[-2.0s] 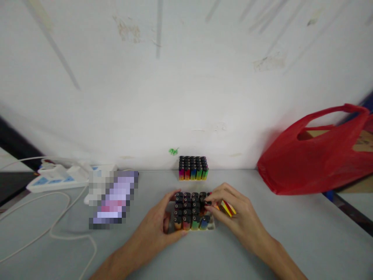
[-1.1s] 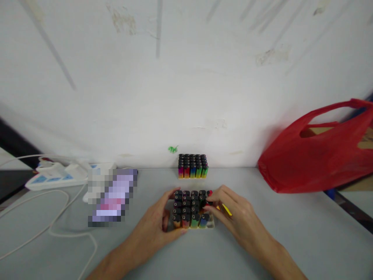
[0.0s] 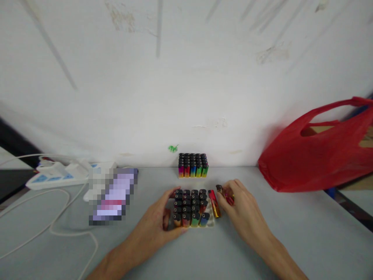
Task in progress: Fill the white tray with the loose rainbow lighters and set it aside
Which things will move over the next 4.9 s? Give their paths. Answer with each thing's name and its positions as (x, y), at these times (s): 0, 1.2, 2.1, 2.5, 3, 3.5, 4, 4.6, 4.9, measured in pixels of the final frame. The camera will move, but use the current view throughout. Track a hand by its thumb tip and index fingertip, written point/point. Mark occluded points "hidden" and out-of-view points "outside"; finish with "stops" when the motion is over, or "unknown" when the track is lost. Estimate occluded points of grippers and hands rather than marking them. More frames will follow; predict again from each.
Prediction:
orange rainbow lighter: (225, 194) (225, 200) (223, 202) (219, 200) (205, 208) (205, 211) stops
right hand: (218, 192)/(223, 199) (223, 188)/(231, 210) (218, 187)/(223, 213) (219, 187)/(216, 204) (205, 205)/(202, 204) (206, 211)/(201, 208) (207, 211)/(203, 210) (214, 197)/(212, 197) (219, 204)/(212, 198)

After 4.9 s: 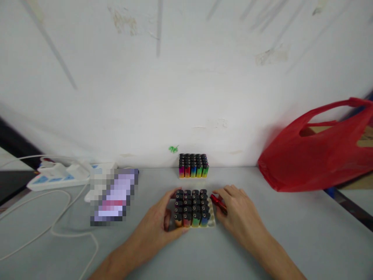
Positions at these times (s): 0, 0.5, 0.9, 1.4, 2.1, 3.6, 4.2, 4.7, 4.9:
red rainbow lighter: (219, 203) (218, 192) (224, 194) (227, 199) (226, 204) (220, 193) (212, 201) (212, 207) (212, 208)
right hand: (219, 204)/(212, 198) (215, 192)/(212, 196) (217, 186)/(210, 195) (223, 180)/(216, 195) (217, 193)/(227, 212) (219, 183)/(216, 201) (211, 198)/(208, 199) (216, 198)/(213, 195) (234, 188)/(239, 193)

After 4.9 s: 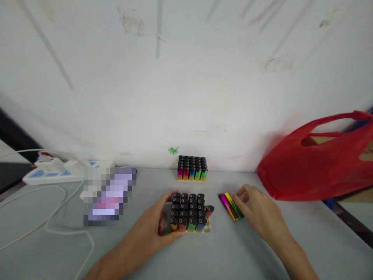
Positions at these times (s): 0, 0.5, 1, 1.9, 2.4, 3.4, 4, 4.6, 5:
green rainbow lighter: (234, 205) (234, 185) (226, 194) (230, 203) (228, 203) (224, 203) (210, 216) (212, 219) (207, 209)
right hand: (232, 193)/(237, 198) (234, 184)/(233, 186) (228, 182)/(220, 186) (224, 194)/(233, 213) (226, 185)/(225, 213) (222, 188)/(219, 205) (207, 216)/(207, 209) (209, 221)/(211, 218) (222, 192)/(220, 192)

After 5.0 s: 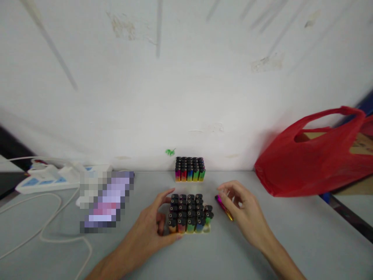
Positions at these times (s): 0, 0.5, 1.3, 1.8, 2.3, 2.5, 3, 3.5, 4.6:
white tray of lighters: (189, 215) (189, 215) (189, 215) (186, 209) stops
magenta rainbow lighter: (224, 208) (222, 203) (228, 202) (225, 206) (223, 207) (222, 208) (220, 210) (225, 205) (210, 212)
left hand: (179, 234)/(174, 192) (178, 232)/(174, 191) (180, 231)/(174, 191) (178, 225)/(171, 190) stops
right hand: (220, 192)/(218, 193) (218, 200)/(222, 205) (224, 188)/(231, 213) (218, 192)/(227, 216) (216, 194)/(225, 218) (215, 194)/(223, 219) (213, 198)/(222, 221) (220, 192)/(222, 215) (209, 204)/(209, 209)

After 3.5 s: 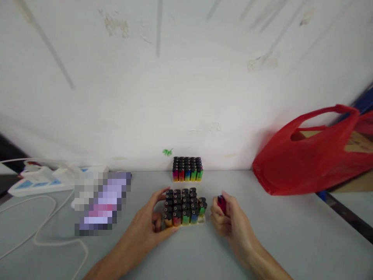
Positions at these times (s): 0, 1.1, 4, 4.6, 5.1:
white tray of lighters: (184, 208) (185, 208) (186, 208) (186, 205) (197, 207)
magenta rainbow lighter: (223, 205) (207, 212) (228, 173) stops
right hand: (218, 192)/(220, 215) (206, 204)/(206, 209) unknown

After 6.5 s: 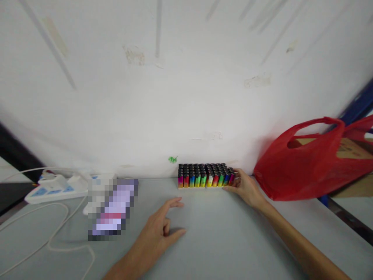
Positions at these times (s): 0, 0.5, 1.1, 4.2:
left hand: (182, 230)/(182, 201) (182, 224)/(180, 202) (182, 223)/(182, 202) (189, 189)/(197, 170)
right hand: (223, 186)/(229, 172) (224, 186)/(228, 174) (222, 186)/(227, 173) (225, 225)/(223, 241)

